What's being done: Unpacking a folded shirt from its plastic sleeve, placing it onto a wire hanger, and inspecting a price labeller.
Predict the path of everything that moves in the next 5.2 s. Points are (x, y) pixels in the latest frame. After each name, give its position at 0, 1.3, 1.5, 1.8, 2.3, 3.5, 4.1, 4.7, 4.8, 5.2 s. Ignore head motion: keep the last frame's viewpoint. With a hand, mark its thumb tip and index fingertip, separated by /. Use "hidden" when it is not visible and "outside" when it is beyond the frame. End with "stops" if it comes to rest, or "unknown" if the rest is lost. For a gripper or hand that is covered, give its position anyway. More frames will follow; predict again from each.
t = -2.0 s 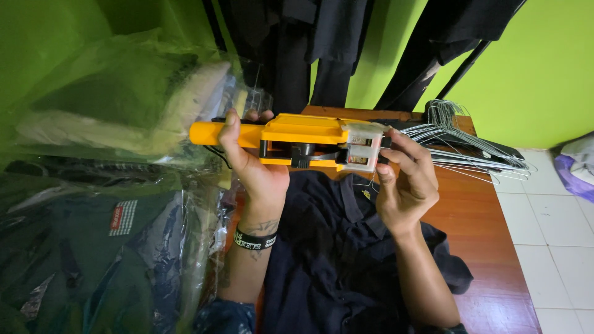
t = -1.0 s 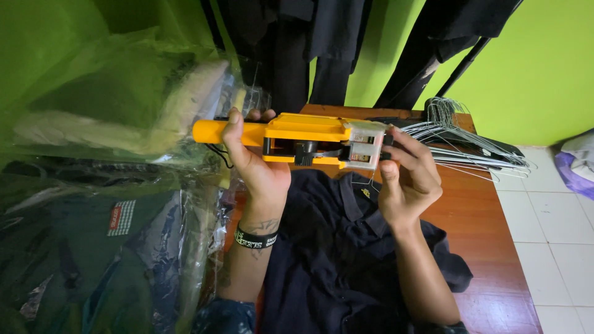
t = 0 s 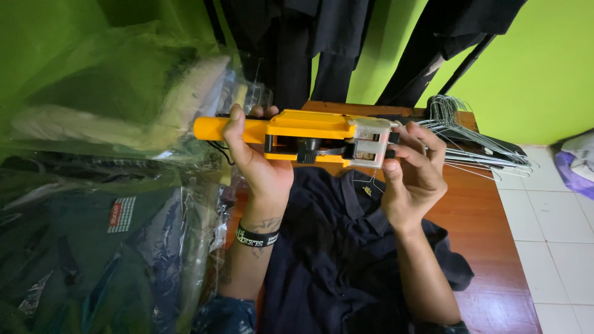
right hand: (387, 160)/(392, 148) (391, 154)/(390, 145) (396, 154)/(393, 147) (390, 156)/(391, 148) (390, 154)/(391, 146) (394, 157)/(396, 147) stops

